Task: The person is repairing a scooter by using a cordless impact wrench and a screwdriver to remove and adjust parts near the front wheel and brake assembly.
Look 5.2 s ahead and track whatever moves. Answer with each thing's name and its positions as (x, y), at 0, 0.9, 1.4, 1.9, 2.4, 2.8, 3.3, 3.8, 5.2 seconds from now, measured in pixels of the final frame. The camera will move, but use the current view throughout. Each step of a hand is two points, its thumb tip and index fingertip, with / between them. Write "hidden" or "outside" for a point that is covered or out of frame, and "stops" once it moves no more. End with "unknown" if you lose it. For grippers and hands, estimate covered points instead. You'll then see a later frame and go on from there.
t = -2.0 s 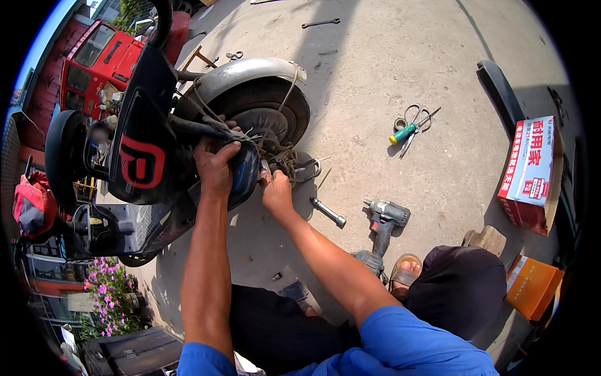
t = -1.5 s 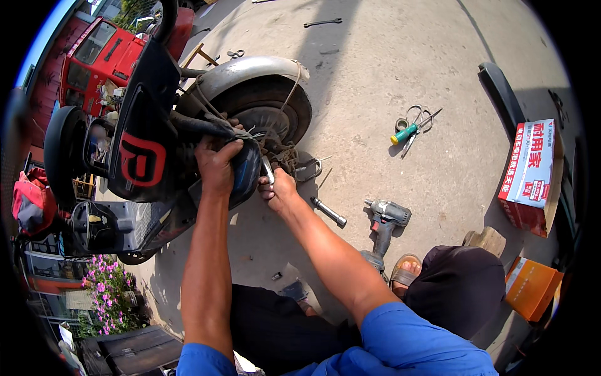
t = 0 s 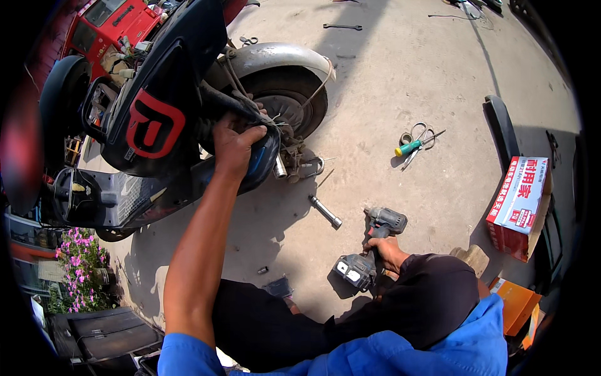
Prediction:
grey cordless impact wrench: (377, 241) (331, 202) (323, 196) (317, 201) (309, 197) stops
right hand: (367, 243)/(368, 243) (328, 216)/(319, 197) (326, 204)/(319, 188) (321, 207)/(317, 190) (314, 205)/(313, 190) (314, 207)/(310, 196) (311, 211)/(308, 200) stops

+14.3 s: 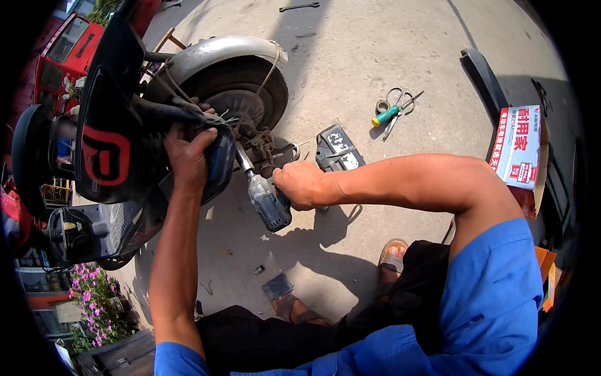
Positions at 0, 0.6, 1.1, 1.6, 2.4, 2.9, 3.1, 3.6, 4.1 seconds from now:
grey cordless impact wrench: (289, 187) (374, 216) (387, 208) stops
chrome deep socket: (243, 158) (244, 163) (244, 163) (241, 157) (374, 266) stops
left hand: (211, 132)/(200, 107) (214, 129)/(203, 102) (214, 131)/(202, 102) (211, 131)/(200, 105) (216, 128)/(206, 105) (217, 129)/(206, 103) (215, 131)/(202, 103) (203, 137)/(197, 108) (198, 136)/(187, 102)
right hand: (295, 196)/(289, 185) (395, 229)/(380, 220) (280, 181)/(281, 184) (238, 172)/(246, 184) (285, 207)/(283, 206) (267, 207)/(270, 207) (244, 197)/(247, 202) (238, 162)/(241, 170) (230, 152)/(229, 159)

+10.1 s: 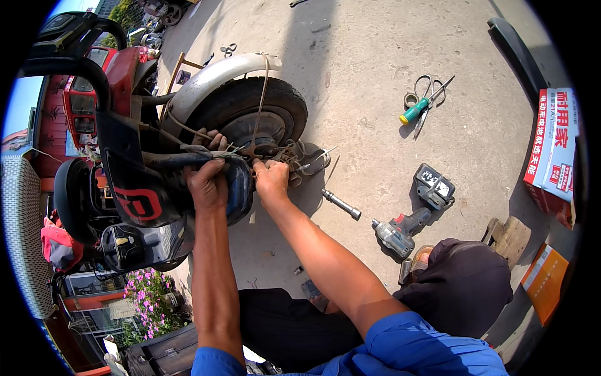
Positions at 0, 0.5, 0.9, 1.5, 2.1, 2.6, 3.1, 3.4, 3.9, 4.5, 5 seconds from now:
right hand: (255, 159)/(254, 171) (256, 159)/(254, 169) (257, 159)/(254, 166) (257, 161)/(253, 162) (256, 160)/(252, 164) (256, 161)/(255, 163) stops

